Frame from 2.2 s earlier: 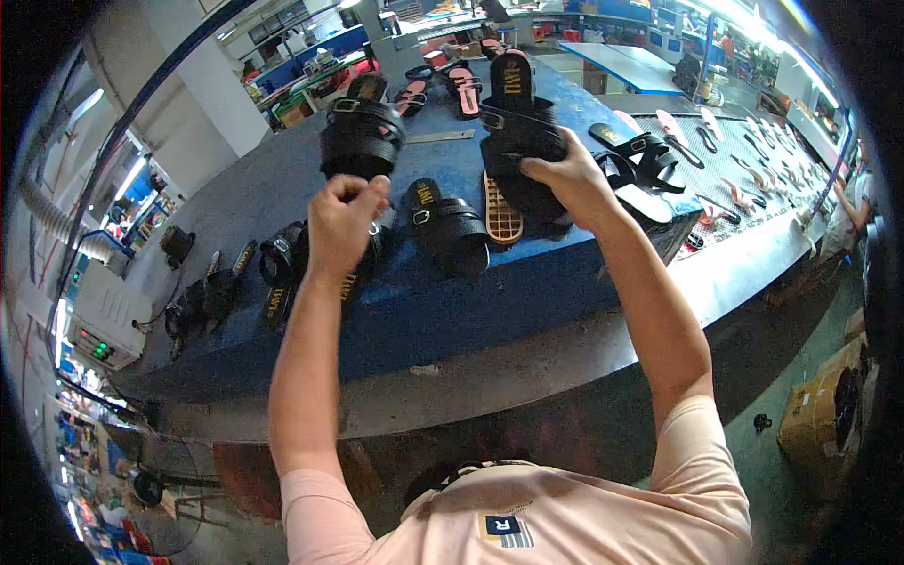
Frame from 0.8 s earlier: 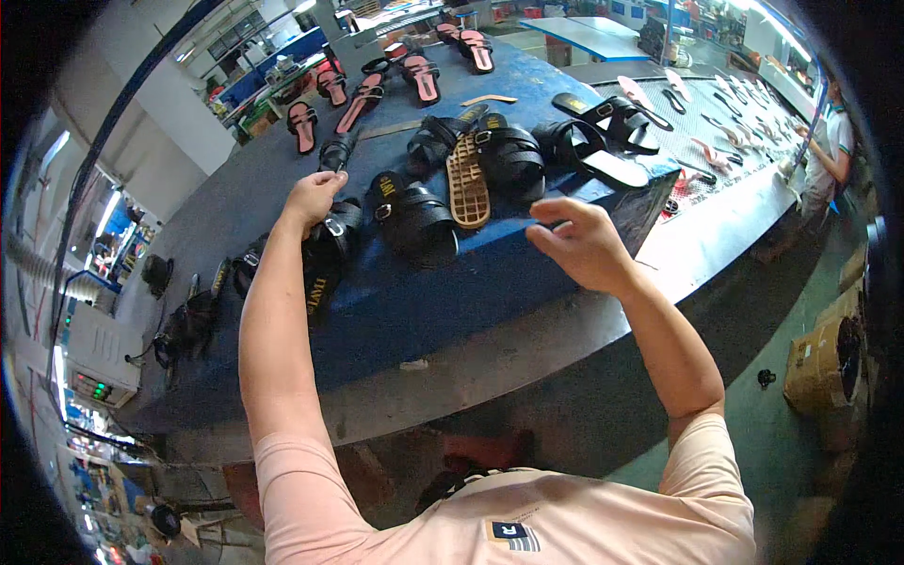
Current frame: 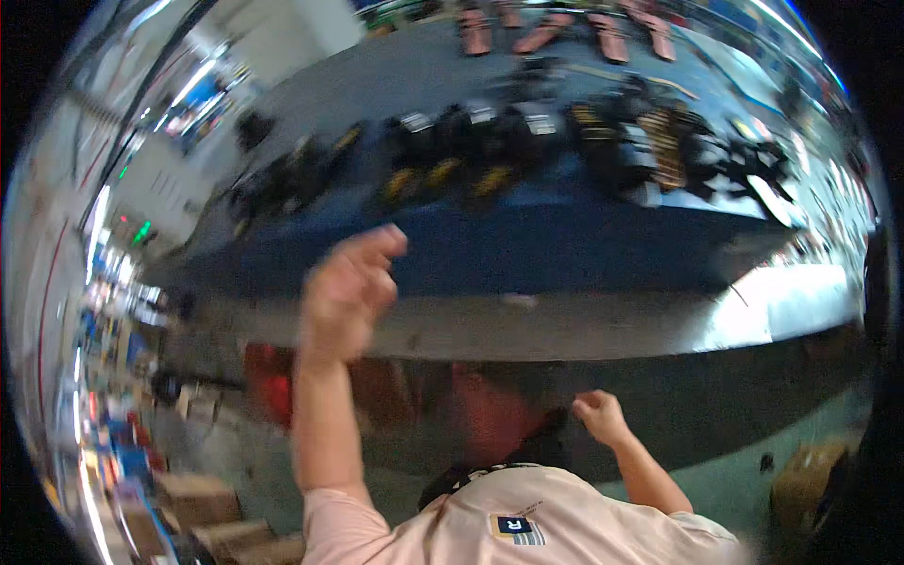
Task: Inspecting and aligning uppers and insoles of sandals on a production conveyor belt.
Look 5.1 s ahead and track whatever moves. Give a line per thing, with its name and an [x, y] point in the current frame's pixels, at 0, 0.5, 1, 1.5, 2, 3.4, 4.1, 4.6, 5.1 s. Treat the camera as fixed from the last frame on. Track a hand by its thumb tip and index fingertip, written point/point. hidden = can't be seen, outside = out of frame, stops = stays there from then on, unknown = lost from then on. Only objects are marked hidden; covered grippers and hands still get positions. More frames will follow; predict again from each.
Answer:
left hand: [388, 272]/[395, 243] [407, 542]/[409, 543] [307, 511]/[313, 512] [313, 539]/[324, 542] [255, 526]/[262, 527] [160, 435]/[163, 438] [150, 385]/[152, 387] [139, 327]/[140, 329] [142, 286]/[144, 286]
right hand: [577, 405]/[580, 400] [421, 444]/[432, 436] [304, 473]/[310, 463] [262, 492]/[263, 483] [229, 478]/[233, 470] [159, 405]/[164, 401] [176, 393]/[181, 395] [150, 337]/[155, 335] [138, 314]/[142, 310]

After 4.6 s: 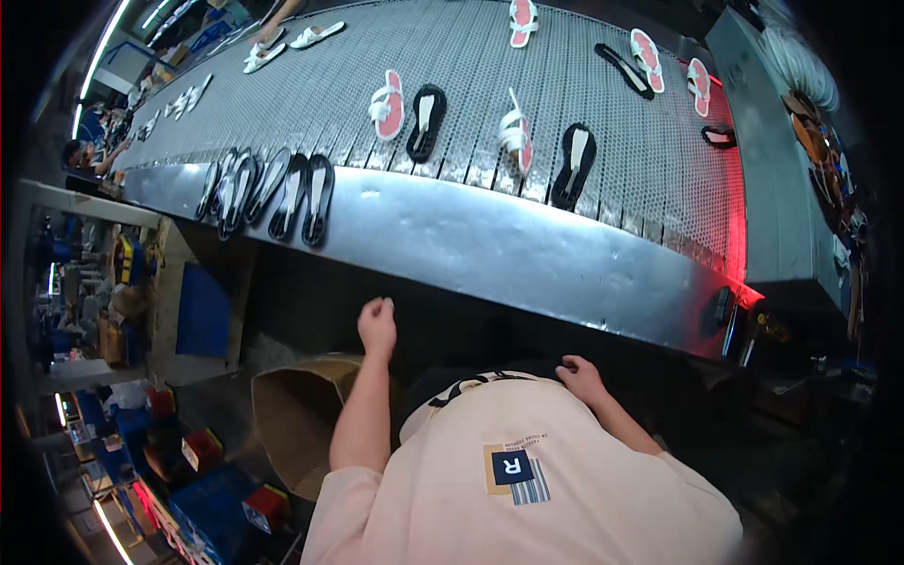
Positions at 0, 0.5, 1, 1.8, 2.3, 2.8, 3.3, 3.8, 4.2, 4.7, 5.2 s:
white sandal upper with pink underside: [387, 106] [378, 103] [384, 122] [499, 253] [568, 256] [601, 222] [593, 193] [602, 196] [607, 199] [613, 204] [622, 213]
black sole with pale strip: [425, 123] [425, 123] [425, 123] [424, 132] [461, 169] [550, 217] [557, 220] [564, 225] [570, 230] [578, 235] [586, 244]
left hand: [388, 304]/[383, 305] [387, 141]/[381, 144] [370, 157]/[375, 166] [430, 95]/[419, 92] [438, 121]/[452, 125] [534, 169]/[546, 170] [567, 180]/[559, 174] [571, 187]/[568, 180] [571, 188]/[570, 185] [572, 196]/[569, 191] [580, 214]/[575, 211]
right hand: [559, 369]/[565, 357] [518, 287]/[532, 272] [458, 153]/[442, 123] [520, 296]/[524, 292] [581, 295]/[578, 292] [594, 264]/[587, 263] [572, 259]/[565, 261] [579, 261]/[571, 262] [583, 261]/[576, 263] [590, 264]/[583, 261] [599, 265]/[591, 265]

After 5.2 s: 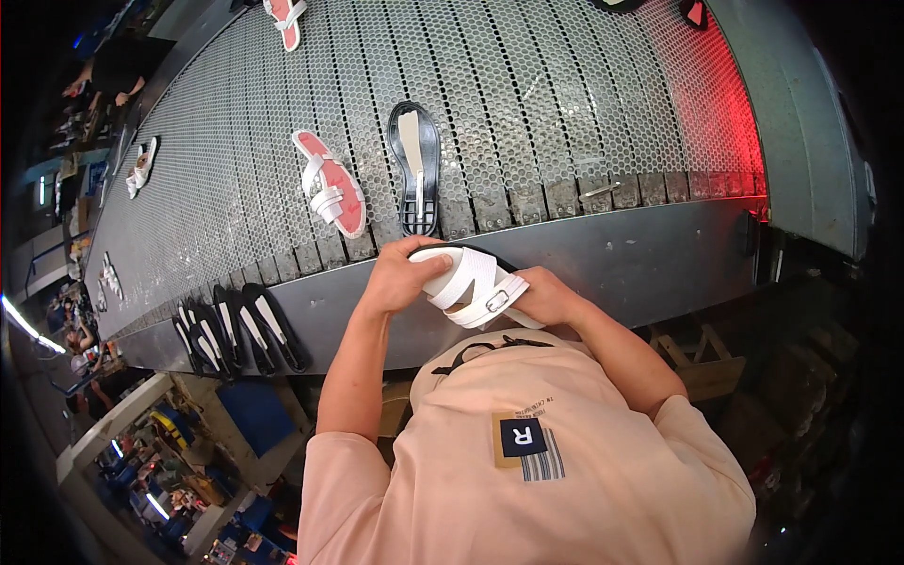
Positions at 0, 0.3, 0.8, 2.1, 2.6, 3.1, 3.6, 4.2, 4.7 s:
white sandal upper with pink underside: [475, 285] [497, 295] [536, 273] [629, 271] [667, 265] [684, 268] [703, 266] [734, 262] [741, 255]
black sole with pale strip: [476, 277] [499, 285] [536, 268] [637, 272] [674, 266] [689, 270] [708, 267] [738, 263] [745, 254]
left hand: [446, 261]/[445, 248] [464, 270]/[464, 260] [460, 264]/[461, 256] [551, 294]/[567, 257] [566, 293]/[579, 249] [572, 300]/[583, 255] [583, 300]/[595, 257] [608, 295]/[623, 249] [650, 224]/[641, 205]
right hand: [500, 297]/[496, 291] [510, 301]/[508, 293] [535, 279]/[529, 272] [577, 285]/[583, 246] [585, 294]/[588, 245] [593, 305]/[589, 252] [604, 306]/[599, 253] [635, 269]/[626, 240] [666, 226]/[654, 212]

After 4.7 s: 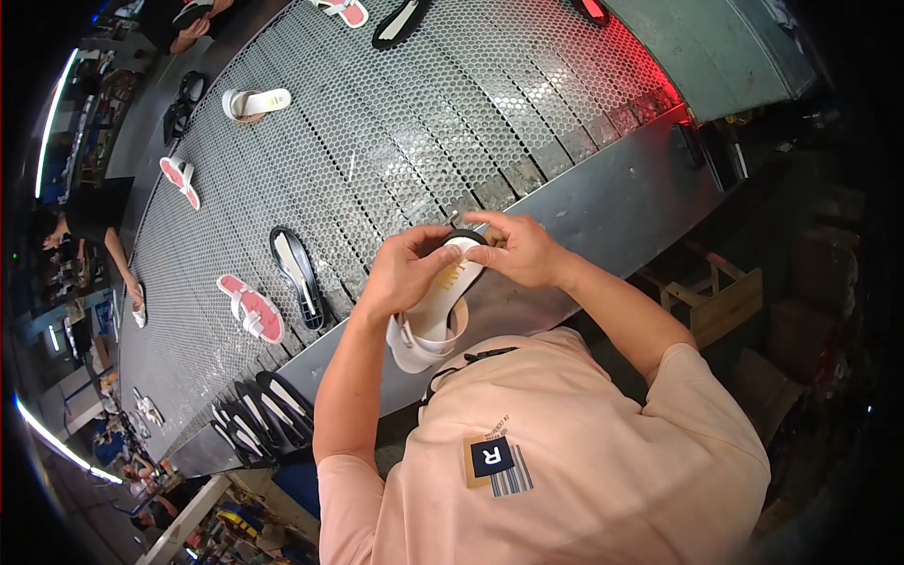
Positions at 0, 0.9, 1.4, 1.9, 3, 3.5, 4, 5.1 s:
white sandal upper with pink underside: [435, 304] [446, 272] [463, 262] [479, 259] [298, 109] stops
black sole with pale strip: [439, 301] [446, 269] [464, 261] [478, 260] [300, 112] stops
white sandal upper with pink underside: [250, 308] [250, 308] [250, 308] [250, 308] [250, 308] [265, 300] [497, 247] [587, 225]
black sole with pale strip: [298, 277] [298, 277] [298, 277] [298, 277] [298, 277] [298, 277] [298, 277] [393, 235]
left hand: [456, 256]/[453, 236] [445, 215]/[442, 208] [437, 250]/[441, 243] [461, 269]/[467, 265] [286, 328]/[280, 350] [268, 330]/[275, 328] [336, 272]/[328, 275] [321, 220]/[332, 204]
right hand: [470, 251]/[465, 238] [455, 253]/[453, 253] [469, 257]/[460, 255] [480, 251]/[467, 247] [388, 161]/[392, 160] [454, 239]/[436, 191] [528, 257]/[508, 250] [597, 241]/[592, 244]

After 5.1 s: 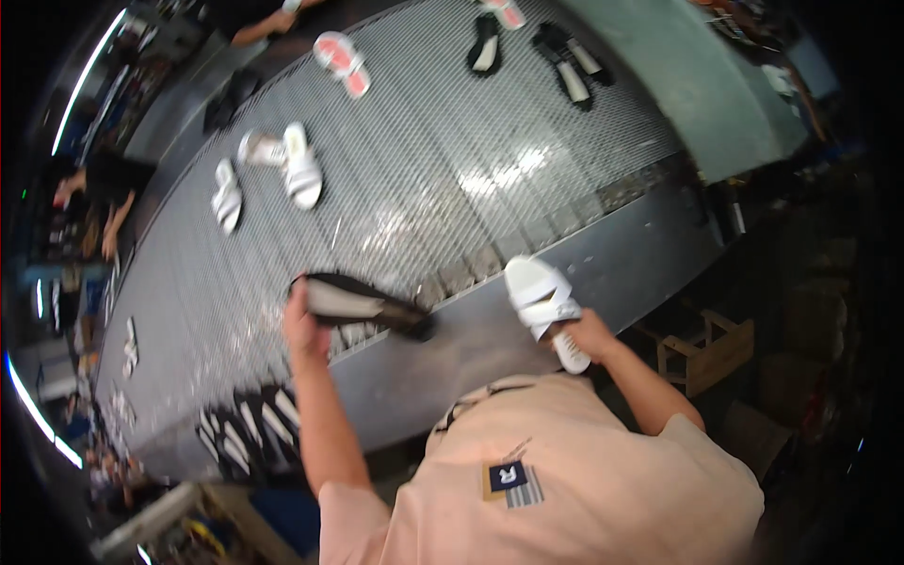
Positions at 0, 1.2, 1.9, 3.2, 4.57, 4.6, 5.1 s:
white sandal upper with pink underside: [545, 308] [486, 309] [493, 308] [513, 311] [518, 305] stops
black sole with pale strip: [360, 305] [476, 301] [488, 301] [511, 307] [525, 297] stops
left hand: [301, 283]/[312, 268] [453, 282]/[446, 264] [459, 283]/[453, 271] [490, 291]/[482, 283] [457, 315]/[451, 312] [465, 317]/[453, 309] [577, 304]/[579, 279]
right hand: [554, 323]/[550, 325] [502, 323]/[497, 321] [509, 322]/[504, 318] [532, 310]/[530, 310] [560, 299]/[565, 302] [560, 300]/[564, 300] [577, 290]/[582, 291]

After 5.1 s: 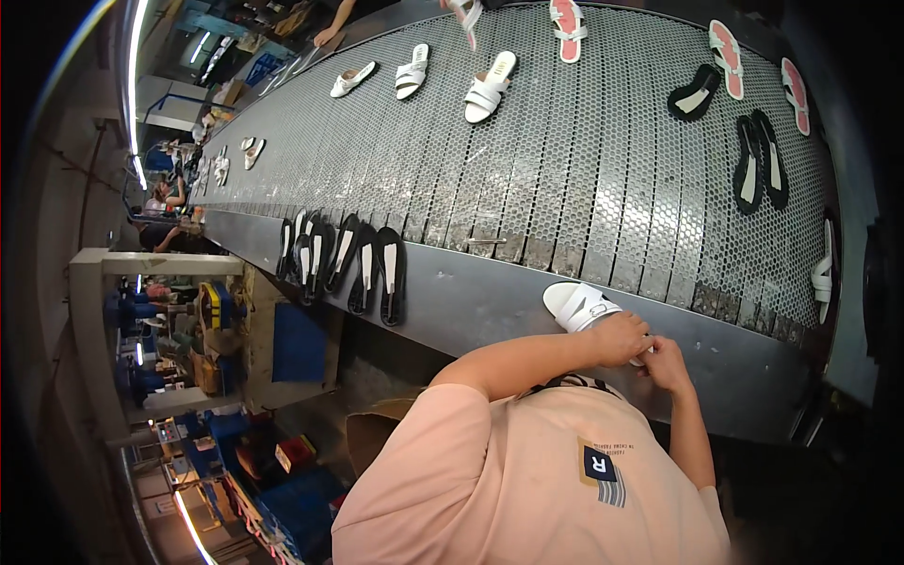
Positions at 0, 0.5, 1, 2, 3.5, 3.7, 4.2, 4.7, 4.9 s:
white sandal upper with pink underside: [593, 316] [601, 326] [609, 333] [630, 343] [710, 338] stops
black sole with pale strip: [596, 319] [605, 329] [616, 338] [635, 347] [712, 339] stops
left hand: [627, 359]/[645, 341] [633, 361]/[653, 335] [625, 365]/[648, 333] [640, 373]/[661, 341] [742, 291]/[735, 280] [748, 286]/[741, 278] [742, 277]/[733, 272] [720, 321]/[710, 317] [710, 325]/[700, 326]
right hand: [636, 347]/[639, 353] [643, 362]/[658, 340] [638, 371]/[653, 329] [653, 384]/[664, 338] [759, 291]/[752, 289] [760, 288]/[749, 287] [712, 326]/[702, 322] [721, 331]/[711, 320] [720, 330]/[711, 318]

